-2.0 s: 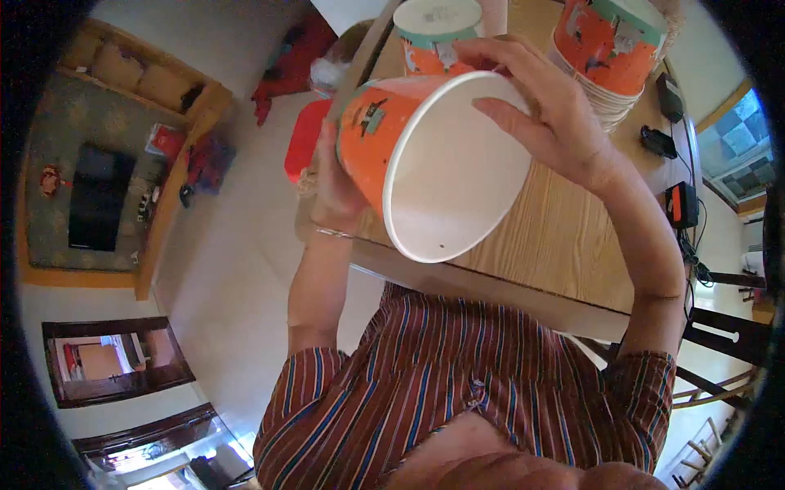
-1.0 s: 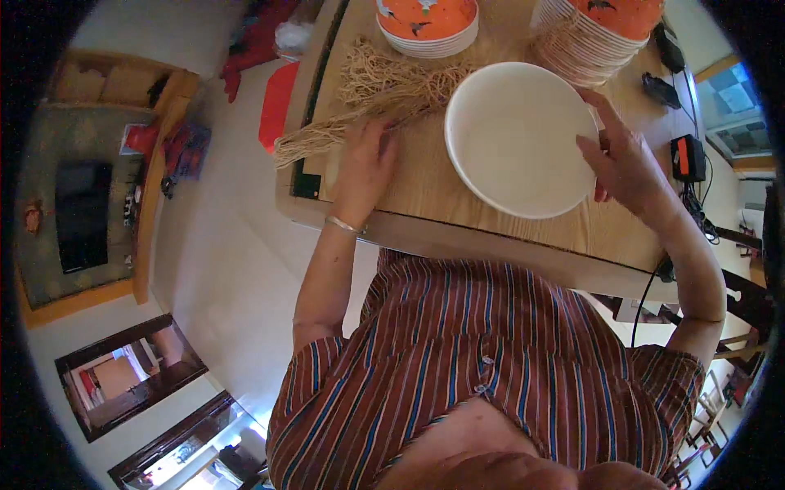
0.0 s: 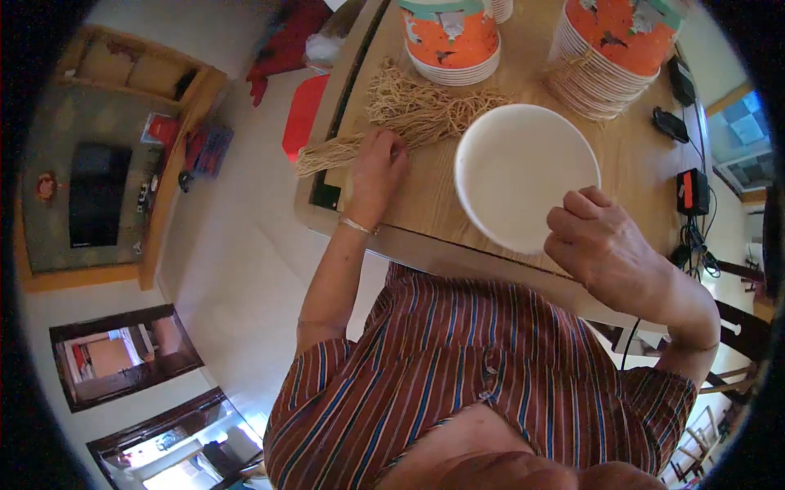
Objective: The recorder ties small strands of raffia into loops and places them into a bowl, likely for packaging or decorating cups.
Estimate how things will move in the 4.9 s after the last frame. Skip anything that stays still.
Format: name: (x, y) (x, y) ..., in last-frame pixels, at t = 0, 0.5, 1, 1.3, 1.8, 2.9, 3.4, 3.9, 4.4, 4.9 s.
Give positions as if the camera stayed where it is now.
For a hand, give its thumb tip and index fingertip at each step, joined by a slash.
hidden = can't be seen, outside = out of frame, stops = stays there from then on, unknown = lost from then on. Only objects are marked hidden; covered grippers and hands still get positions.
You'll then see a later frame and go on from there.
single tan raffia strand: hidden (379, 128) (510, 147) (524, 150) (543, 219) (541, 199) (512, 169) (510, 162) stops
left hand: (401, 151)/(396, 145) (378, 130)/(369, 126) (494, 157)/(493, 144) (509, 205)/(510, 200) (516, 250)/(517, 243) (489, 165)/(483, 174) (486, 163)/(483, 160) (498, 166)/(494, 157) (493, 168)/(496, 158) (488, 158)/(494, 149)
right hand: (565, 274)/(567, 260) (560, 263)/(568, 253) (516, 97)/(469, 136) (534, 89)/(505, 109) (531, 129)/(508, 153) (532, 196)/(537, 191) (609, 148)/(607, 122) (515, 173)/(521, 159) (520, 172)/(526, 166) (521, 171)/(530, 156)

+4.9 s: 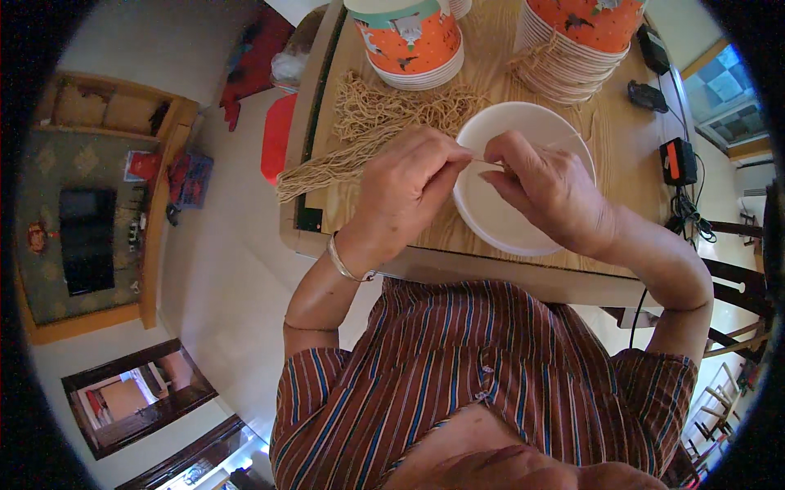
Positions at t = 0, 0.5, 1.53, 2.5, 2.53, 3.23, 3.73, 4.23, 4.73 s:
orange paper bucket with white interior: (525, 179) (525, 179) (525, 179) (525, 179) (525, 179) (525, 179) (525, 179) (531, 167) (545, 155)
single tan raffia strand: (483, 162) (479, 159) (464, 155) (460, 155) (460, 155) (448, 147) (477, 136) (495, 135) (489, 142)
left hand: (459, 167)/(464, 157) (431, 148)/(437, 138) (443, 157)/(450, 142) (443, 163)/(450, 147) (444, 163)/(450, 148) (408, 142)/(410, 138) (464, 130)/(471, 122) (487, 135)/(492, 126) (481, 152)/(490, 131)
right hand: (495, 176)/(502, 159) (499, 169)/(499, 167) (480, 165)/(483, 167) (475, 161)/(476, 156) (474, 161)/(476, 155) (484, 168)/(483, 158) (484, 174)/(477, 150) (492, 181)/(479, 153) (490, 152)/(506, 165)

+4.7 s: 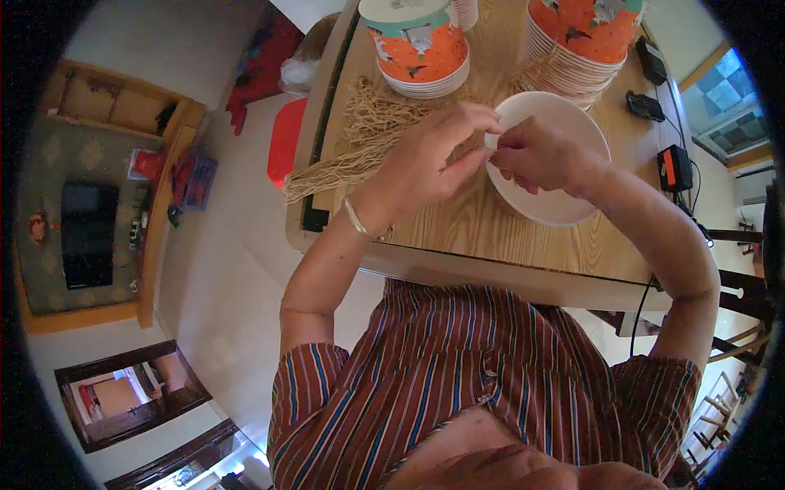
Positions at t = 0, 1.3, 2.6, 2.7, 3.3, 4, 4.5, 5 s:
single tan raffia strand: (494, 147) (482, 160) (482, 152) stops
left hand: (487, 155)/(496, 135) (473, 167)/(472, 163) (474, 160)/(478, 158) (474, 160)/(478, 159) stops
right hand: (495, 157)/(510, 170) (490, 166)/(491, 173) (497, 167)/(496, 160) (497, 167)/(497, 160) (495, 159)/(499, 154) (492, 165)/(490, 169) (493, 158)/(491, 158) (498, 164)/(497, 156)

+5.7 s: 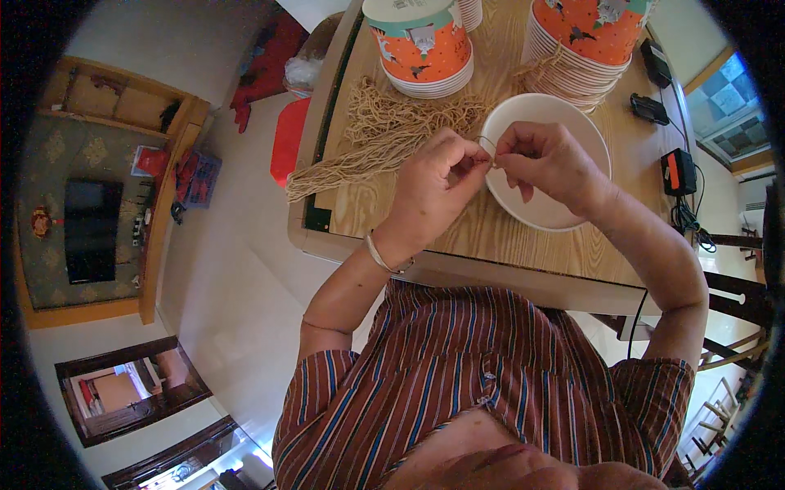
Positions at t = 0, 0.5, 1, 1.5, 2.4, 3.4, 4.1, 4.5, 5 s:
left hand: (483, 167)/(482, 154) (482, 169)/(484, 158) (480, 164)/(486, 161) (487, 173)/(490, 167) (495, 177)/(494, 167) (490, 169)/(493, 167) (490, 174)/(494, 171) (490, 175)/(491, 166) (481, 179)/(477, 172)

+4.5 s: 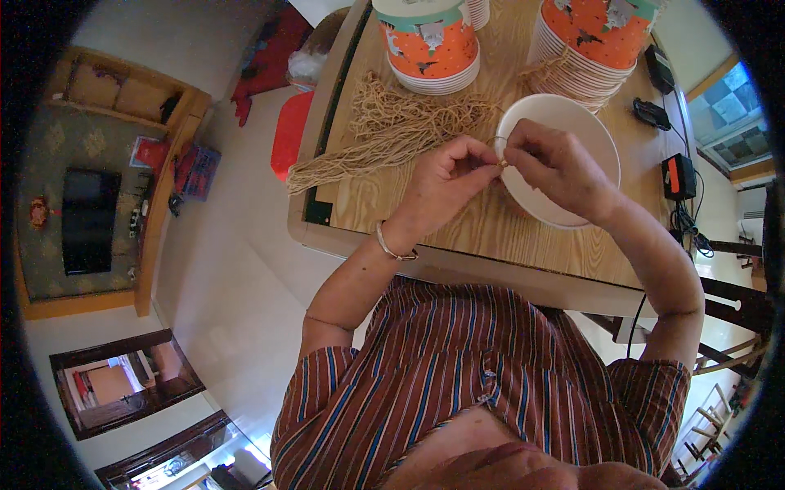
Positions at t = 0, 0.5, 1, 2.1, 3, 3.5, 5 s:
orange paper bucket with white interior: (557, 160) (557, 160) (557, 160) (557, 160) (557, 160) (557, 160) (562, 184)
single tan raffia strand: (503, 160) (495, 163) (492, 166) (496, 166) (494, 163) (490, 156) (489, 199)
left hand: (495, 172)/(495, 163) (485, 175)/(481, 169) (485, 186)/(484, 178) (495, 177)/(490, 165) (491, 180)/(485, 160) (496, 178)/(489, 173) (496, 147)/(520, 139)
right hand: (510, 158)/(515, 158) (508, 162)/(512, 162) (500, 165)/(504, 162) (498, 161)/(505, 164) (503, 163)/(507, 163) (495, 157)/(489, 138) (488, 249)/(484, 239)

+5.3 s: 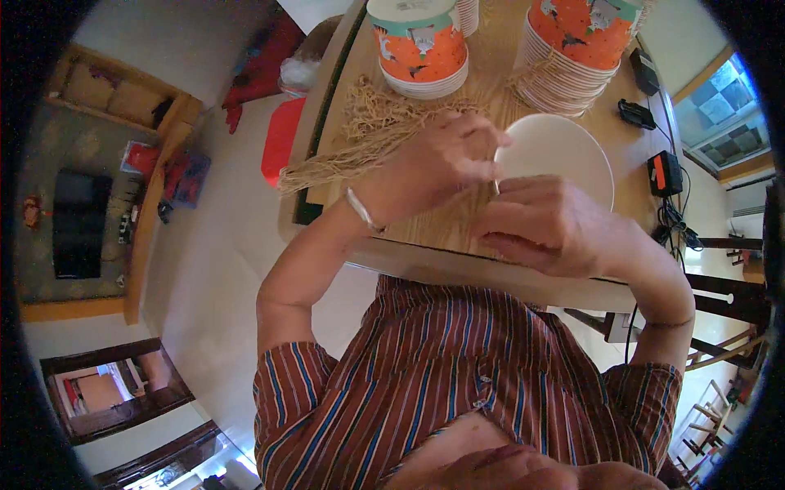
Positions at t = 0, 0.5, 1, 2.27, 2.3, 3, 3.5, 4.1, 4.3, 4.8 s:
orange paper bucket with white interior: (553, 178) (471, 148) (460, 155) stops
single tan raffia strand: (488, 196) (498, 192) (501, 178) (479, 181) (483, 182) (480, 174) (488, 176) (489, 176) (460, 166) (459, 170)
left hand: (477, 174)/(496, 169) (481, 203)/(493, 185) (479, 197)/(499, 168) (421, 131)/(429, 119) (419, 130)/(425, 118) (415, 112)/(440, 117) (426, 139)/(438, 153) (426, 148)/(420, 146) (418, 144)/(413, 136) (436, 149)/(428, 137)
right hand: (495, 244)/(491, 236) (514, 211)/(504, 202) (516, 144)/(507, 153) (455, 141)/(447, 131) (456, 140)/(449, 133) (462, 120)/(453, 121) (480, 106)/(469, 107) (475, 115)/(466, 115) (478, 128)/(471, 101) (452, 151)/(456, 149)

